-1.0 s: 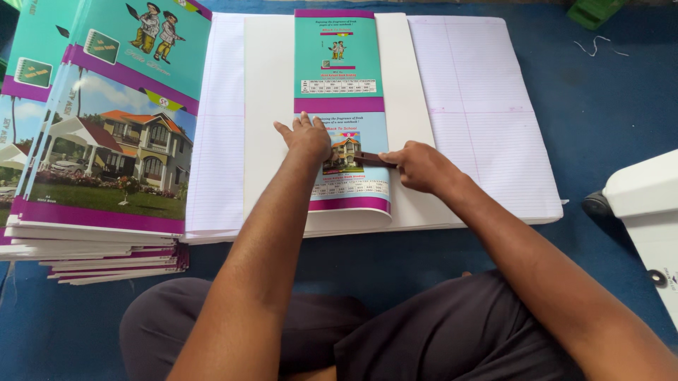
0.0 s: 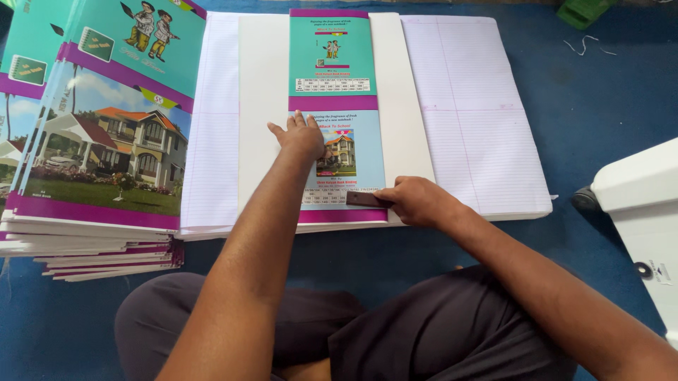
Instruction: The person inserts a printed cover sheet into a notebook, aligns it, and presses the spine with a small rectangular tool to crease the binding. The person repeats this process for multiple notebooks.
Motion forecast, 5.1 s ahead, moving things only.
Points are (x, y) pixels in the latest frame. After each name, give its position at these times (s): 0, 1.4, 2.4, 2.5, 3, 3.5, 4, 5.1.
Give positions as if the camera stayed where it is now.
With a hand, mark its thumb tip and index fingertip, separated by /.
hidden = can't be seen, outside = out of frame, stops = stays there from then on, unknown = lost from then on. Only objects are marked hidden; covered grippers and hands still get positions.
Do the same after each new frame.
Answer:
notebook with teal, blue and purple cover: (335, 116) (327, 112) (325, 114) (326, 113) (322, 108) (314, 82) (266, 97) (148, 105)
brown rectangular creasing tool: (375, 200) (402, 159) (463, 152) stops
left hand: (329, 156)/(309, 115) (334, 151)/(336, 140) (376, 159)/(342, 124) (378, 159)/(343, 124) (362, 132)/(358, 106) (337, 115)/(336, 116) (257, 77)/(250, 63) (92, 97)/(91, 69)
right hand: (395, 208)/(376, 197) (414, 171)/(405, 148) (419, 153)/(427, 139) (406, 158)/(419, 144) (404, 160)/(424, 143) (406, 157)/(427, 146) (409, 155)/(429, 152) (416, 156)/(436, 141)

